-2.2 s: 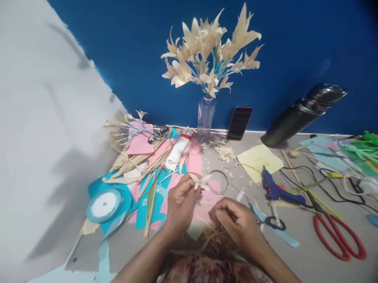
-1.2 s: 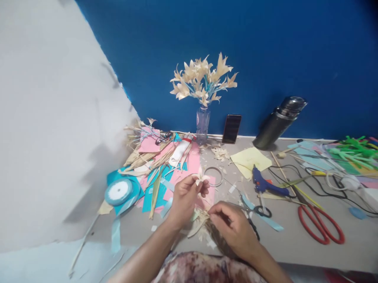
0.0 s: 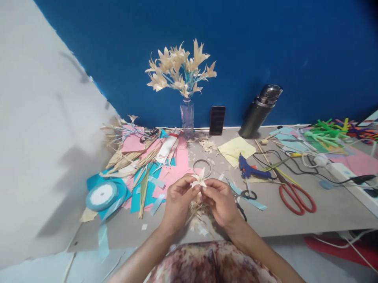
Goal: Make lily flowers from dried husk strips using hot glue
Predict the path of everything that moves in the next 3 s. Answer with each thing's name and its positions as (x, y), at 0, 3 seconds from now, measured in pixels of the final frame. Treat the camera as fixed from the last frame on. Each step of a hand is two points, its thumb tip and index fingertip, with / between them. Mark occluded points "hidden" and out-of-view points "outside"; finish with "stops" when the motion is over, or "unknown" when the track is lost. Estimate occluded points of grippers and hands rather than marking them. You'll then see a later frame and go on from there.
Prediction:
small dried husk lily flower: (199, 181) (169, 159)
left hand: (201, 187)/(198, 185) (174, 161)/(172, 167)

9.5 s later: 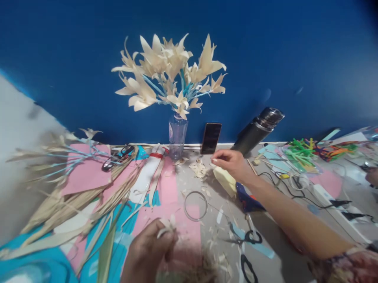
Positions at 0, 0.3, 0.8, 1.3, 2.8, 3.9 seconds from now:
small dried husk lily flower: (168, 227) (174, 231) (194, 280) outside outside outside
single dried husk petal: (215, 164) (219, 232) (213, 279) outside outside outside
left hand: (172, 227)/(169, 250) (186, 240)/(176, 244) outside outside outside outside
right hand: (210, 161)/(209, 163) (208, 243)/(209, 236) outside outside outside outside

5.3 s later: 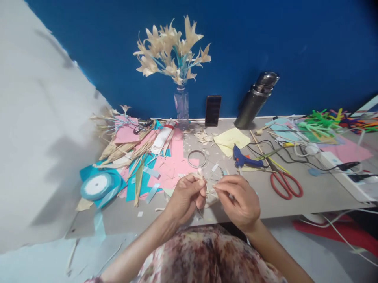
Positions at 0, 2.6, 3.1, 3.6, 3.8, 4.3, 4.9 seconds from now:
small dried husk lily flower: (200, 176) (224, 132) (222, 133) stops
single dried husk petal: (214, 184) (231, 137) (229, 139) stops
blue hot glue gun: (244, 160) (257, 150) (256, 148) (255, 146) (254, 145) (254, 148) (240, 154)
left hand: (206, 180)/(203, 189) (233, 137)/(229, 140) (230, 135)/(227, 140) (229, 135)/(225, 140) (229, 135)/(226, 140) (229, 135)/(225, 140) (230, 136)/(223, 140)
right hand: (220, 186)/(214, 187) (253, 160)/(248, 156) unknown

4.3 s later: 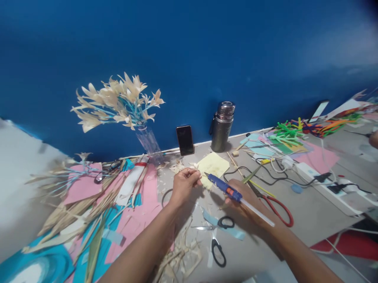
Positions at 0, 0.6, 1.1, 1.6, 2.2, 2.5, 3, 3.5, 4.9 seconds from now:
small dried husk lily flower: (193, 170) (185, 177) (176, 190) (184, 209) (185, 210) (187, 211) (182, 212) (182, 209) (165, 232)
single dried husk petal: (202, 176) (195, 187) (188, 196) (196, 193) (187, 202) (189, 203) (187, 209) (185, 212) (172, 238)
blue hot glue gun: (226, 188) (216, 195) (208, 209) (192, 240) stops
left hand: (201, 172)/(199, 177) (195, 182)/(191, 185) (189, 197)/(186, 198) (192, 209)/(188, 211) (198, 218)/(193, 217) (199, 222)/(193, 217) (195, 218)/(191, 221) (189, 214)/(189, 218) (171, 239)/(174, 240)
right hand: (224, 195)/(230, 200) (226, 193)/(219, 187) (192, 205)/(189, 204) (197, 193)/(199, 195) (189, 199)/(191, 201) (190, 200)/(192, 202) (189, 204)/(191, 206) (187, 207)/(188, 210) (175, 241)/(168, 235)

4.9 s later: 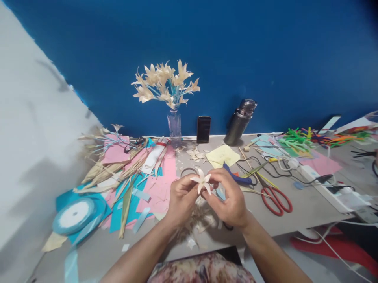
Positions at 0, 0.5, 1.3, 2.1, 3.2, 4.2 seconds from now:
small dried husk lily flower: (202, 182) (204, 180) (206, 180) (208, 181) (206, 180) (193, 178)
left hand: (211, 183)/(207, 189) (210, 184)/(206, 189) (210, 186)/(204, 194) (216, 189)/(211, 191) (206, 185)/(205, 189) (192, 179)/(191, 179)
right hand: (206, 191)/(205, 182) (206, 185)/(206, 183) (213, 184)/(214, 170) (213, 184)/(213, 186) (212, 186)/(210, 187) (245, 211)/(243, 211)

